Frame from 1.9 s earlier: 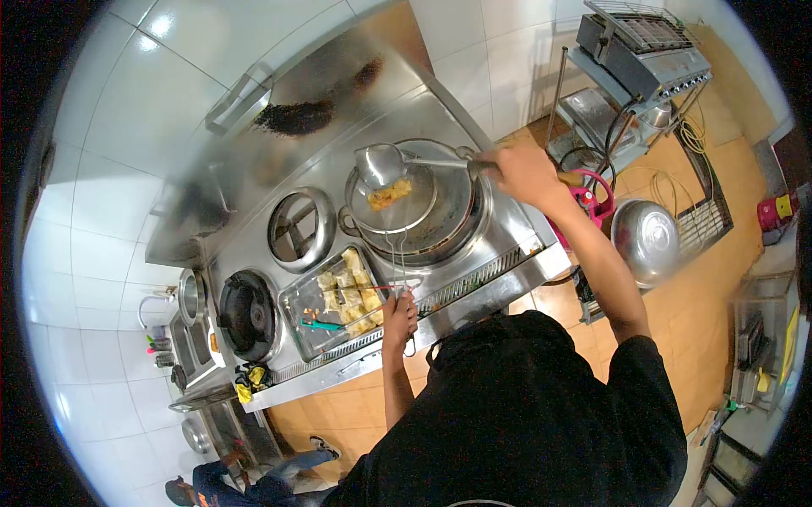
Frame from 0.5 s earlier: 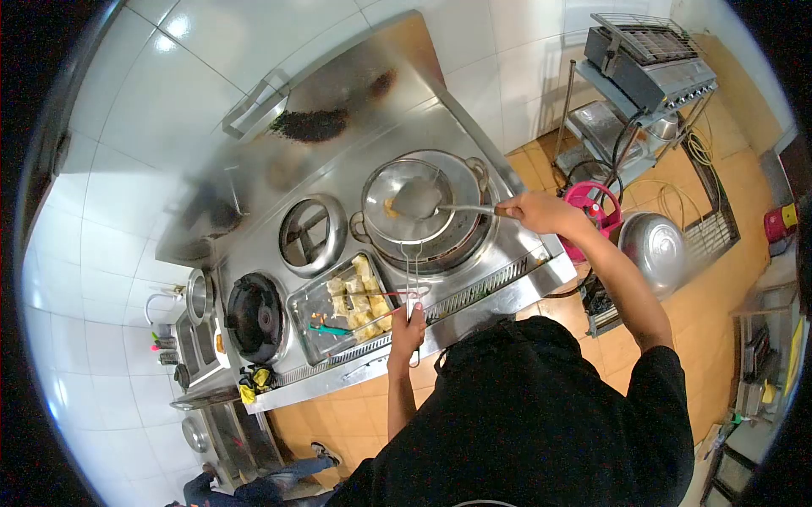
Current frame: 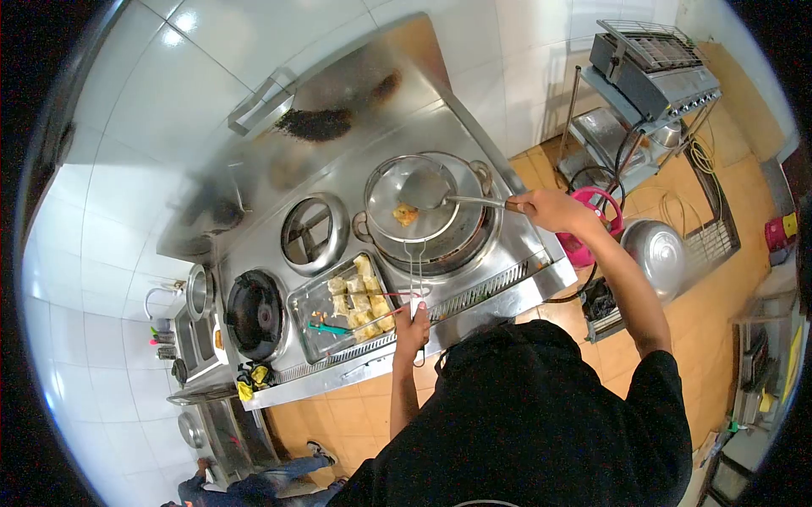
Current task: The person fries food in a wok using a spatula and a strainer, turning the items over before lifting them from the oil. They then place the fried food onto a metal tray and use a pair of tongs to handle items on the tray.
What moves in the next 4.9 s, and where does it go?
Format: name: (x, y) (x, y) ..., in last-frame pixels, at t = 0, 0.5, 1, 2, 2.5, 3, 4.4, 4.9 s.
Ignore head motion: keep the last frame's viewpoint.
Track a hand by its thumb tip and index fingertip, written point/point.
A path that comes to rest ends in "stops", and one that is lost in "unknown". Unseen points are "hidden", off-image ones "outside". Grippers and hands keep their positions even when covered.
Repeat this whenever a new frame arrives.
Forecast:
metal spatula with wooden handle: (471, 199) (454, 200) (453, 210) (445, 219) (443, 220) (441, 221) (438, 224) (433, 224)
right hand: (523, 205)/(510, 201) (512, 228)/(499, 207) (507, 235)/(492, 216) (488, 250)/(479, 230) (485, 250)/(476, 230) (482, 251)/(474, 232) stops

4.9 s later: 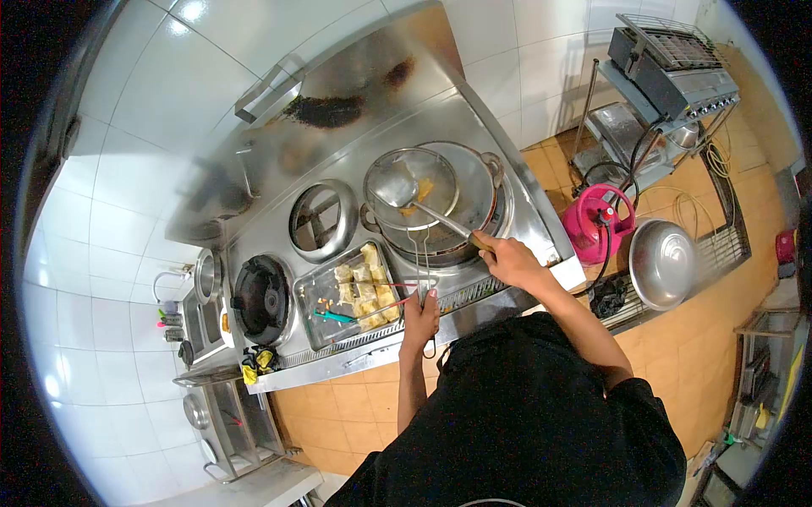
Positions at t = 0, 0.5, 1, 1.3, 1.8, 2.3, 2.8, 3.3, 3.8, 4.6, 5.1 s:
metal spatula with wooden handle: (440, 218) (441, 216) (451, 204) (451, 223) (451, 220) (457, 219) (471, 207) (465, 209) (459, 206) (449, 221) (442, 218)
left hand: (433, 288)/(434, 298) (432, 288)/(432, 300) (429, 284)/(428, 299) (432, 285)/(431, 299) (433, 285)/(432, 299) (431, 286)/(430, 298) (435, 287)/(432, 297) (428, 284)/(431, 291) (421, 284)/(425, 289) (414, 303)/(412, 311) (403, 300)/(404, 309)
right hand: (486, 252)/(477, 231) (486, 248)/(478, 228) (499, 244)/(490, 220) (496, 259)/(487, 236) (496, 258)/(487, 233) (501, 252)/(492, 229) (508, 247)/(502, 224) (499, 249)/(495, 230) (494, 246)/(489, 224) (487, 258)/(480, 236) (479, 258)/(475, 236)

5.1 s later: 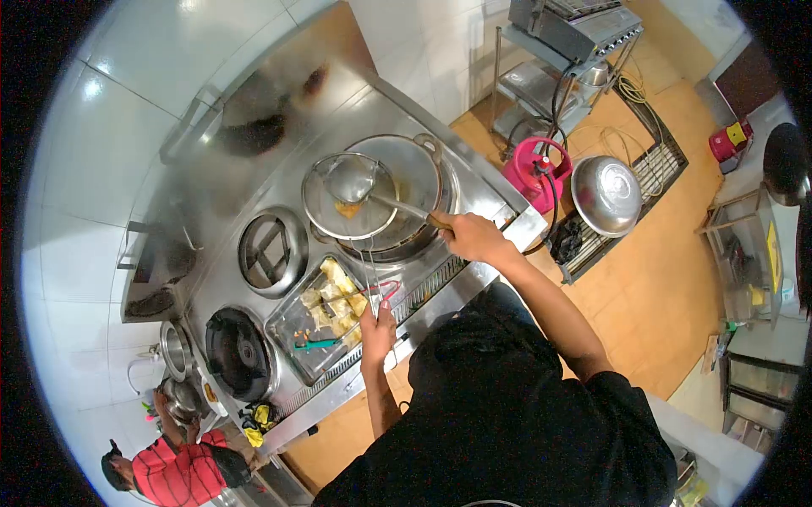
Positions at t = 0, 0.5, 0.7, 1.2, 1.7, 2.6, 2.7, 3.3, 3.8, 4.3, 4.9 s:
metal spatula with wooden handle: (398, 204) (394, 209) (387, 207) (397, 212) (394, 214) (398, 213) (395, 211) (381, 212) stops
round wire mesh strainer: (351, 208) (349, 208) (342, 206) (352, 209) (351, 212) (353, 210) (348, 209) (332, 195) (330, 186) (335, 181) (338, 183)
left hand: (385, 298)/(388, 307) (381, 300)/(381, 309) (373, 298)/(375, 306) (378, 302)/(379, 308) (379, 304)/(380, 309) (384, 303)/(388, 299) (380, 302)/(381, 300) (363, 304)/(360, 305) (358, 306)/(354, 310) (357, 305)/(352, 307) (361, 302)/(358, 305)
right hand: (447, 231)/(435, 211) (441, 239)/(431, 219) (432, 240)/(425, 219) (442, 244)/(431, 223) (442, 245)/(431, 224) (445, 243)/(437, 221) (441, 243)/(432, 222) (423, 254)/(419, 232) stops

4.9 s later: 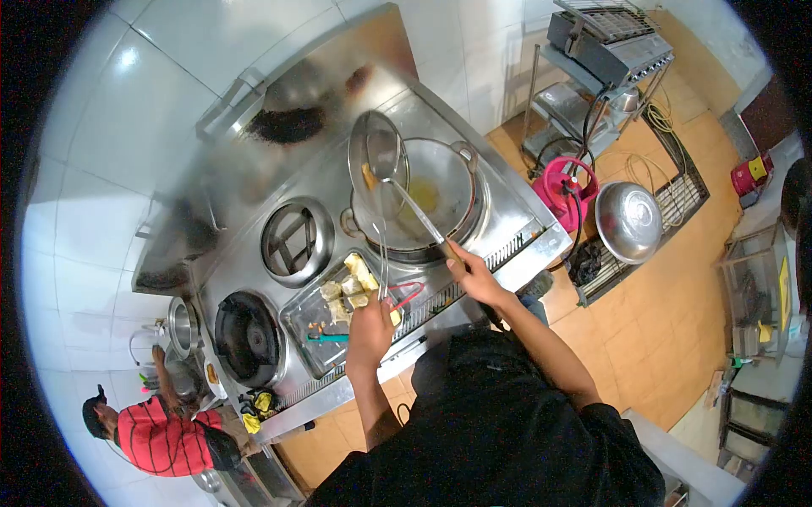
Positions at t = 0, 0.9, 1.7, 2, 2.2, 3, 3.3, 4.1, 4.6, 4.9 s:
metal spatula with wooden handle: (415, 208) (415, 212) (418, 224) (411, 207) (417, 222) (415, 218) (415, 216) (417, 223) (422, 223) (415, 199)
round wire mesh strainer: (378, 177) (376, 183) (384, 195) (372, 175) (382, 192) (380, 190) (380, 187) (382, 190) (387, 195) (375, 167)

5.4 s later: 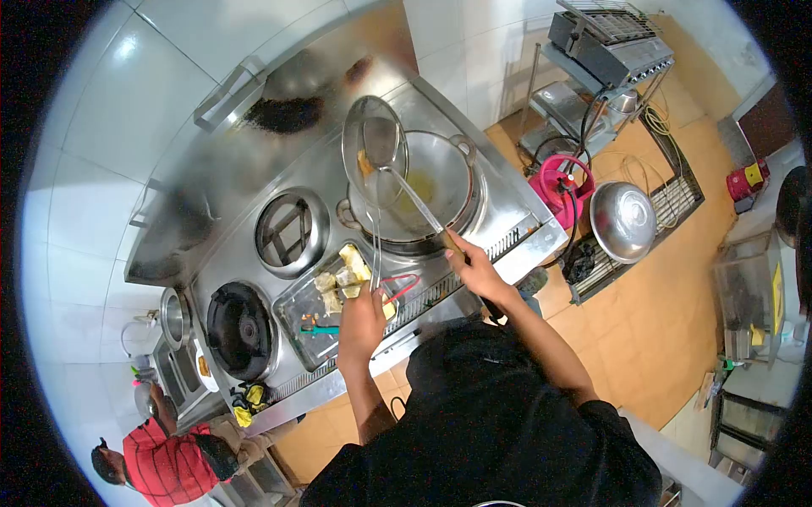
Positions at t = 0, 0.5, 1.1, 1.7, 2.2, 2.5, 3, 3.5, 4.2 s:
round wire mesh strainer: (376, 162) (373, 172) (378, 170) (380, 170) (385, 177) (381, 166) (380, 159) (377, 164) (385, 177)

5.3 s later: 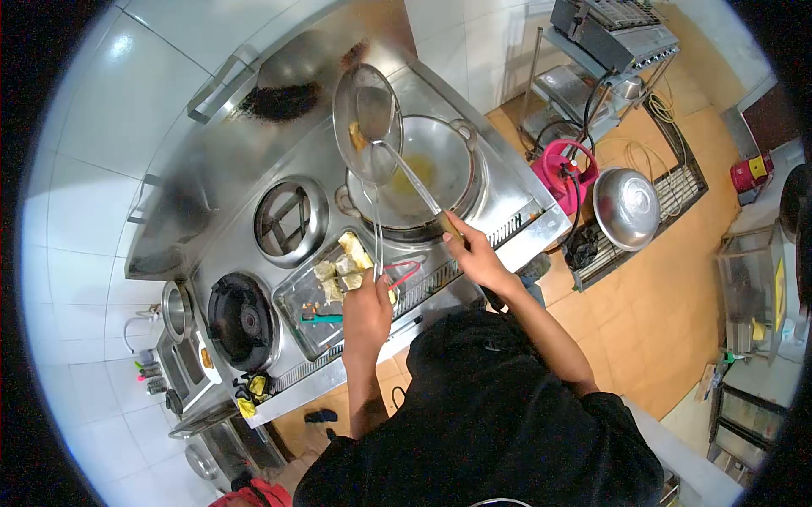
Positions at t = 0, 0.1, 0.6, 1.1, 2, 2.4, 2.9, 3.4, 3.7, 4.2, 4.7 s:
metal spatula with wooden handle: (411, 176) (416, 186) (442, 174) (433, 199) (442, 181) (442, 186) (438, 186) (436, 185) (439, 186) (442, 183) (451, 190)
round wire mesh strainer: (368, 137) (378, 152) (384, 176) (393, 175) (388, 178) (388, 183) (387, 181) (384, 182) (386, 182) (388, 184) (403, 184)
left hand: (384, 276)/(380, 278) (388, 276)/(384, 277) (393, 273)/(398, 280) (403, 279)/(406, 285) (407, 281)/(407, 289) (411, 291)/(410, 297) (410, 290)/(409, 295) (410, 289)/(410, 295) (411, 291)/(411, 290) (412, 287)/(411, 292) (420, 286)/(420, 285)
right hand: (446, 235)/(447, 210) (451, 239)/(452, 217) (482, 229)/(480, 202) (477, 241)/(471, 216) (491, 223)/(484, 198) (489, 226)/(480, 202) (485, 227)/(477, 203) (484, 226)/(476, 201) (485, 226)/(477, 202) (487, 218)/(479, 197) (497, 226)/(489, 204)

